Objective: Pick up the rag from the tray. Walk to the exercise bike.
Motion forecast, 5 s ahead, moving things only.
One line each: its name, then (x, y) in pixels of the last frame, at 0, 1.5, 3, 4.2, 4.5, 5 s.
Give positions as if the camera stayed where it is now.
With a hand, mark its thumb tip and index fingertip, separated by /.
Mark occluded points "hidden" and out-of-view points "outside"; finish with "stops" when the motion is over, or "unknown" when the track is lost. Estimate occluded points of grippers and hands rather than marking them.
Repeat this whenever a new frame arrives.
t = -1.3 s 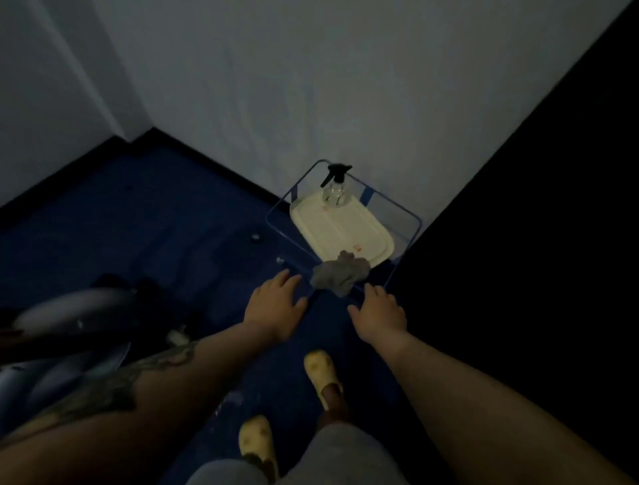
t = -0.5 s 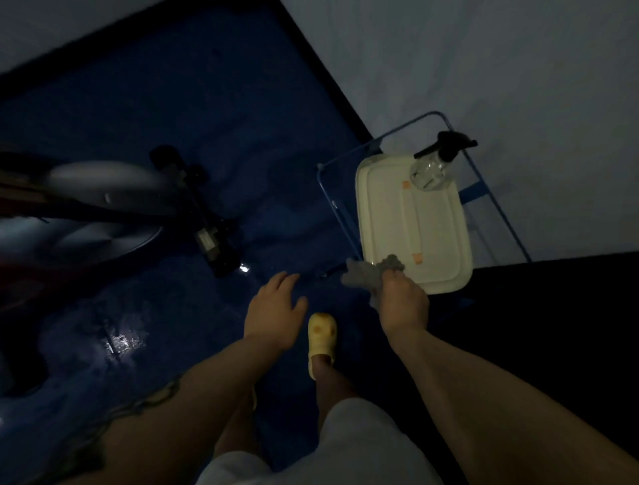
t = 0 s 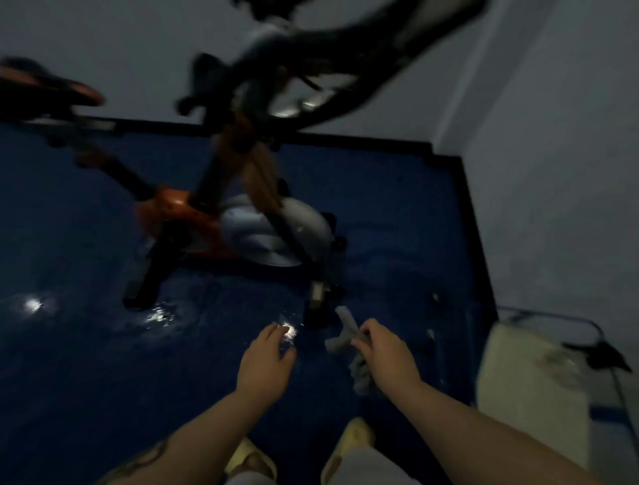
gray cloth rag: (351, 347) outside (15, 60) (162, 10) outside outside
left hand: (292, 346)/(287, 324) outside (6, 52)/(22, 52) (185, 11)/(201, 16) outside outside
right hand: (354, 338)/(363, 341) outside (24, 57)/(23, 60) (171, 14)/(165, 15) outside outside

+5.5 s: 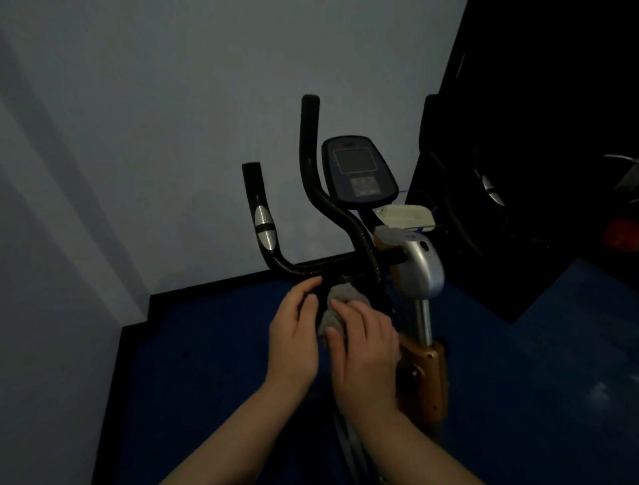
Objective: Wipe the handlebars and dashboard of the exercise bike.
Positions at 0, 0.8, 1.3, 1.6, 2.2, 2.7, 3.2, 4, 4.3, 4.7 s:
gray cloth rag: (341, 305) (338, 333) (345, 288) (362, 281) (358, 289) (352, 279) (360, 288) (325, 294) (324, 292) (369, 279)
left hand: (310, 296)/(322, 277) (310, 289)/(331, 277) (312, 289)/(329, 275) (316, 282)/(332, 277) (315, 281)/(331, 279) (313, 280)/(330, 278) (312, 283)/(330, 280) (291, 290)/(319, 290) (306, 275)/(327, 274) (344, 267)/(354, 271)
right hand: (336, 323)/(336, 300) (336, 326)/(330, 322) (353, 272)/(352, 270) (361, 265)/(360, 262) (365, 276)/(364, 271) (370, 254)/(364, 268) (374, 276)/(370, 270) (329, 308)/(325, 298) (331, 304)/(328, 290) (382, 278)/(369, 282)

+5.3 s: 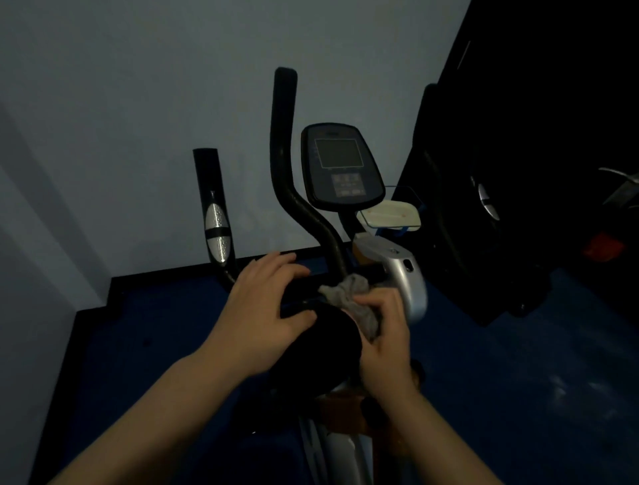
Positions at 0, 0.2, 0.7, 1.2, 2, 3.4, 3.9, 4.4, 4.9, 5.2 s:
gray cloth rag: (350, 300) (340, 267) (344, 265) (321, 233) (279, 175) (282, 128) (291, 106) (294, 130) (293, 73) (288, 86)
left hand: (319, 312)/(316, 265) (314, 305)/(311, 259) (308, 301)/(315, 272) (245, 183)/(245, 156) (235, 156)/(236, 141) (236, 133)/(239, 141) stops
right hand: (342, 312)/(351, 304) (328, 267)/(342, 262) (333, 270)/(344, 264) (311, 239)/(325, 233) (270, 174)/(281, 166) (277, 136)/(288, 128) (282, 108)/(298, 104) (290, 121)/(301, 120) (282, 67)/(290, 60) (278, 86)/(281, 69)

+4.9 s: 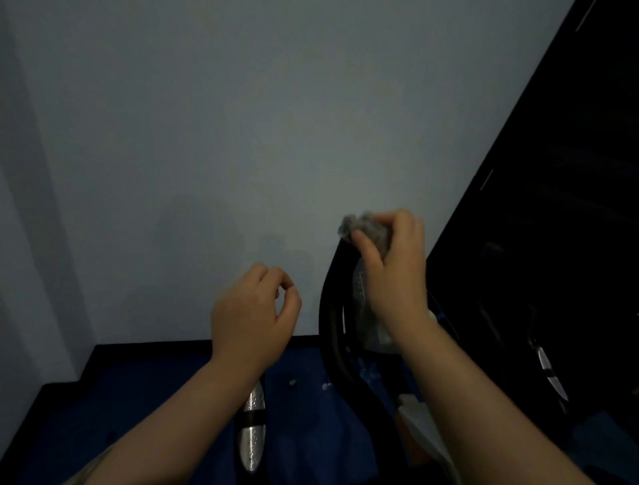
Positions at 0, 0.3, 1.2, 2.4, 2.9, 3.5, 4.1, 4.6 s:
gray cloth rag: (365, 238) (359, 251) (346, 316) outside (421, 452) (412, 482) outside (425, 459)
left hand: (288, 286)/(289, 296) (288, 285)/(290, 296) (279, 289)/(284, 298) (379, 484)/(392, 476) outside/(373, 460) outside/(370, 476) outside outside
right hand: (354, 230)/(365, 225) (348, 250)/(354, 233) (332, 311)/(332, 303) (402, 479)/outside (414, 442)/(418, 445) (406, 469)/(413, 471) outside (417, 445)/(420, 451)

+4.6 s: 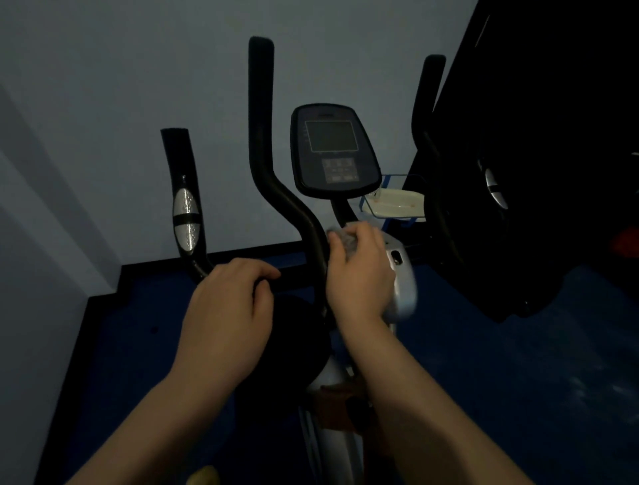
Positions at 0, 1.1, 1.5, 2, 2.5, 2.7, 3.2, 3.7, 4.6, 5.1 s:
gray cloth rag: (343, 241) (265, 269) (220, 271) (173, 249) (213, 249) (208, 243) (176, 194) (156, 134) (187, 225) (225, 264)
left hand: (263, 277)/(283, 268) (188, 258)/(195, 227) (192, 218)/(202, 192) (191, 201)/(181, 137) (176, 182)/(173, 124) (154, 158)/(170, 125) (142, 142)/(158, 117) (123, 110)/(141, 95) (211, 162)/(227, 170) (213, 166)/(220, 177)
right hand: (335, 230)/(340, 237) (254, 285)/(230, 256) (198, 282)/(200, 249) (172, 247)/(185, 209) (183, 211)/(209, 204) (166, 196)/(192, 167) (162, 171)/(183, 167) (154, 134)/(160, 102) (177, 203)/(216, 201) (221, 249)/(266, 280)

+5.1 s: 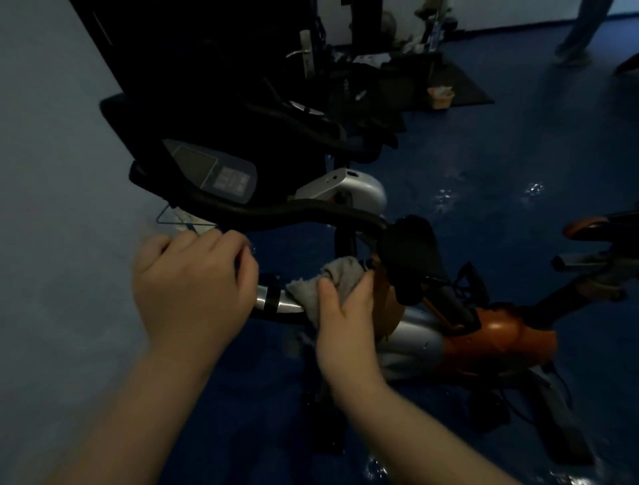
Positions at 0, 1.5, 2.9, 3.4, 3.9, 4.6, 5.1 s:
gray cloth rag: (326, 286) (319, 286) (193, 291) (157, 294) (289, 323) (336, 264) (326, 271)
left hand: (231, 240)/(230, 250) (234, 240)/(234, 251) (146, 294)/(130, 250) (76, 330)/(94, 272) (240, 261)/(247, 248) (243, 257)/(233, 284) (240, 254)/(232, 285)
right hand: (322, 274)/(354, 254) (305, 286)/(332, 254) (183, 299)/(174, 258) (131, 264)/(130, 250) (279, 266)/(287, 284) (331, 262)/(347, 264) (333, 259)/(347, 258)

